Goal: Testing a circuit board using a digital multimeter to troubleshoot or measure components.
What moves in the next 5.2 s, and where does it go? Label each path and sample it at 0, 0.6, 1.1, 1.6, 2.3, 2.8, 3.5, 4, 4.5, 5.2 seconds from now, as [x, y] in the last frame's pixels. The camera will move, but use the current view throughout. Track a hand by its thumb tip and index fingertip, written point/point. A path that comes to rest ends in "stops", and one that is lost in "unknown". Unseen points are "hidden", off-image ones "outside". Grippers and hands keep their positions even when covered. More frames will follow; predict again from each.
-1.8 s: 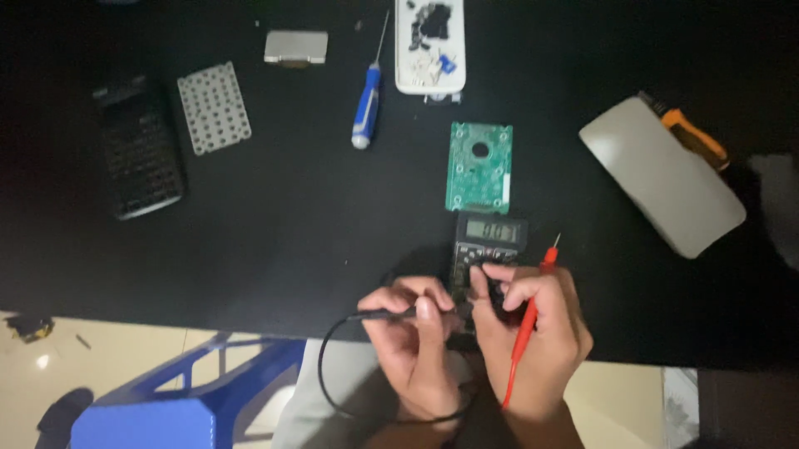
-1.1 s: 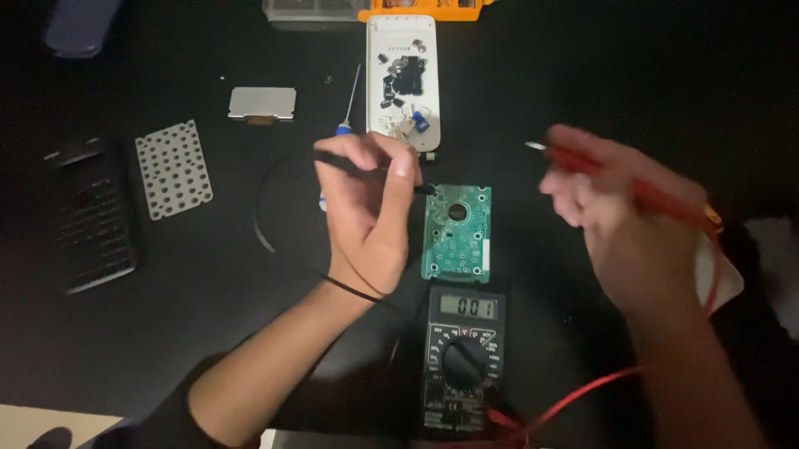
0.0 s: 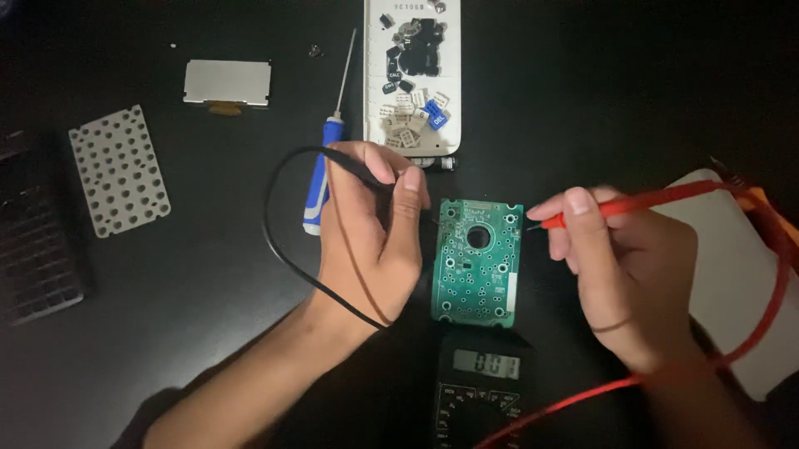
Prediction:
red multimeter probe: [614, 207] [612, 209] [599, 212] stops
right hand: [574, 192]/[531, 232] [561, 197]/[533, 226] [554, 206]/[530, 231] [550, 206]/[527, 232] stops

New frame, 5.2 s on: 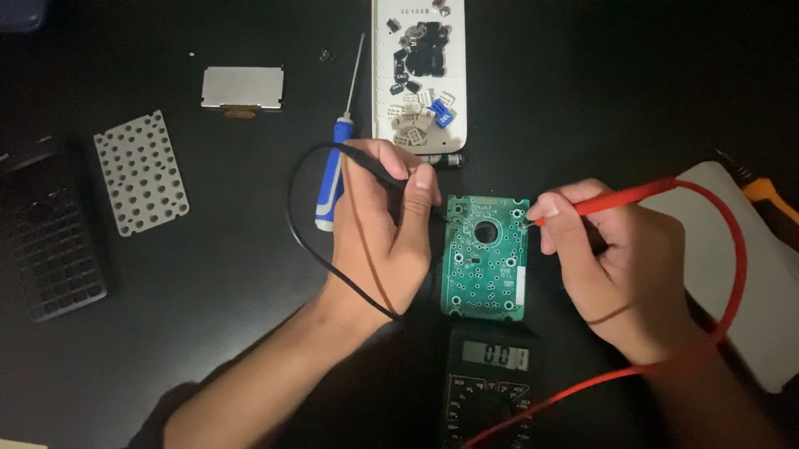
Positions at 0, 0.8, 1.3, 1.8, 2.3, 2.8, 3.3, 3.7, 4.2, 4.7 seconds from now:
right hand: [550, 201]/[533, 228] [552, 199]/[535, 226] [554, 198]/[534, 223] [559, 197]/[532, 224] [563, 194]/[527, 202] [560, 200]/[542, 237] [558, 198]/[528, 193] [558, 200]/[538, 242] [557, 199]/[527, 186] [557, 202]/[530, 226]

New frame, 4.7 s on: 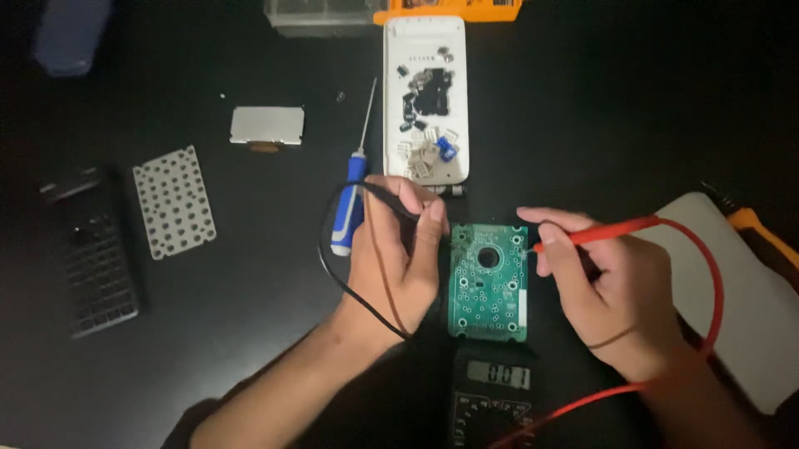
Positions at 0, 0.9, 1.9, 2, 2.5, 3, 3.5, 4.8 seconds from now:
right hand: [551, 230]/[527, 252] [552, 233]/[524, 229] [550, 223]/[523, 228] [549, 225]/[519, 217] stops

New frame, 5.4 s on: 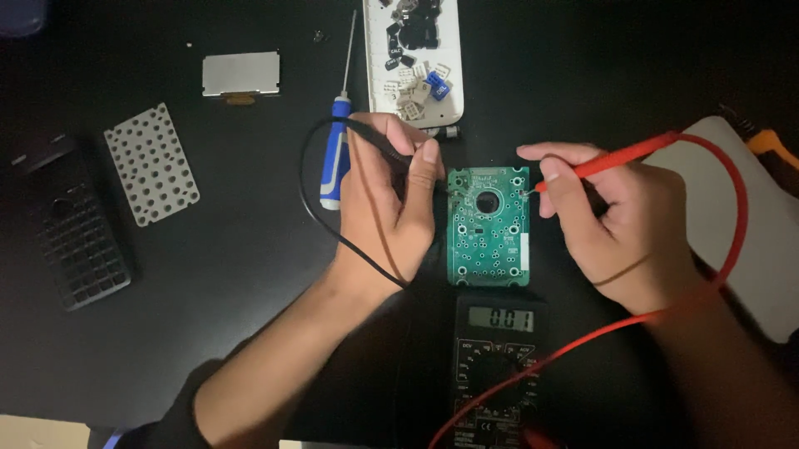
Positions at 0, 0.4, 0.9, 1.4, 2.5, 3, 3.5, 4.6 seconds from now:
red multimeter probe: [604, 162] [606, 164] [606, 161] [603, 161] [601, 167] [601, 166] [598, 166] [703, 172]
left hand: [427, 144]/[407, 150] [428, 145]/[409, 152] [428, 142]/[409, 151] [429, 141]/[407, 148] [426, 143]/[403, 152] [426, 144]/[404, 153] [425, 143]/[406, 151] [759, 448]/outside
right hand: [556, 161]/[523, 157] [555, 162]/[522, 158] [557, 162]/[524, 155] [558, 161]/[525, 154] [559, 166]/[524, 162] [559, 166]/[524, 159] [556, 166]/[523, 159] [654, 142]/[590, 136]

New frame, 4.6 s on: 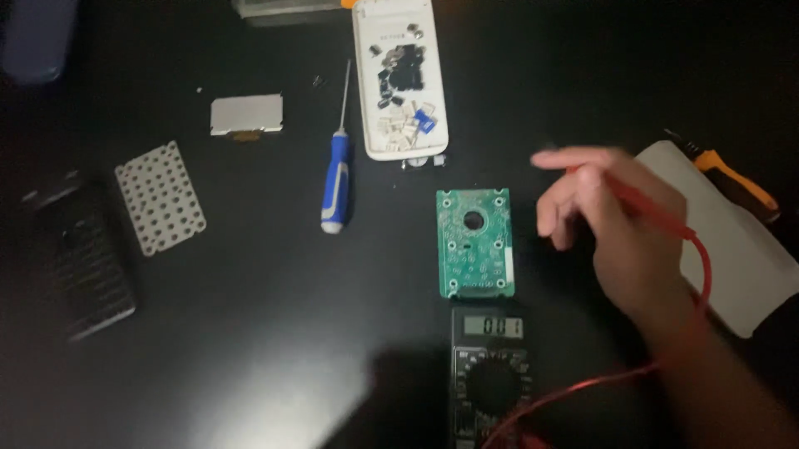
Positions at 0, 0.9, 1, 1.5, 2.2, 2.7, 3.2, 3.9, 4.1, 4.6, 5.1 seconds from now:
red multimeter probe: [624, 196] outside outside [520, 436] [533, 430] [676, 276] [575, 195] [564, 198] stops
black multimeter probe: hidden hidden hidden outside outside [298, 351] [350, 196] [357, 194] stops
black digital multimeter: [492, 379] [476, 410] [476, 407] [479, 395] [483, 383] [479, 376] stops
left hand: [714, 440]/[721, 443] outside outside outside outside [289, 380]/[351, 360] [334, 179]/[348, 179] [349, 178]/[352, 175] stops
right hand: [582, 173]/[538, 169] [458, 407]/[491, 419] [458, 403]/[489, 424] [470, 386]/[494, 406] [469, 390]/[509, 415] [678, 255]/[588, 237] [541, 175]/[518, 219] [520, 183]/[519, 227] [519, 182]/[518, 231] [517, 183]/[515, 224] [516, 187]/[508, 206]

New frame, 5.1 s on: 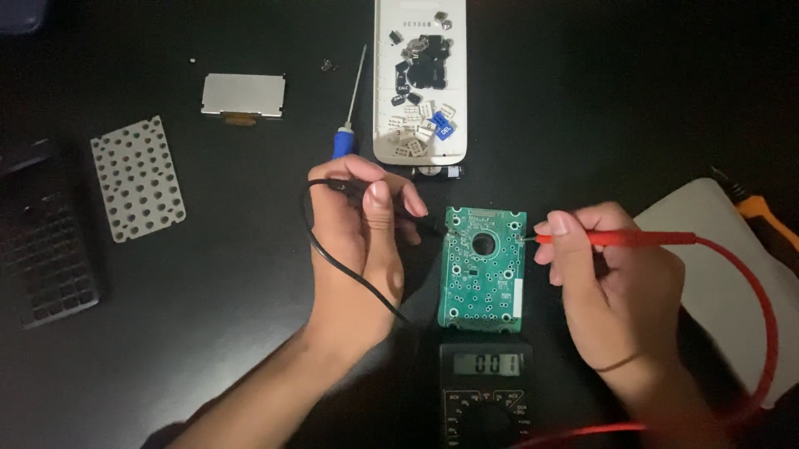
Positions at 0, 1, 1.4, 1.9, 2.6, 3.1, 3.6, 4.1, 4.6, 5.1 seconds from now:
black multimeter probe: [386, 206] [378, 203] [387, 207] [387, 210] [389, 208] [389, 208] [387, 208] [389, 209] [389, 209] [407, 217]
left hand: [379, 186]/[379, 181] [371, 185]/[374, 179] [381, 189]/[383, 187] [384, 195]/[382, 193] [386, 194]/[384, 192] [385, 192]/[384, 192] [384, 193]/[382, 191] [386, 192]/[383, 192] [387, 191]/[386, 192] [399, 205]/[403, 208]
right hand: [562, 215]/[547, 233] [568, 216]/[549, 240] [565, 215]/[549, 238] [562, 219]/[546, 239] [561, 218]/[544, 240] [571, 211]/[558, 263] [569, 214]/[556, 251] [572, 216]/[549, 242] stops

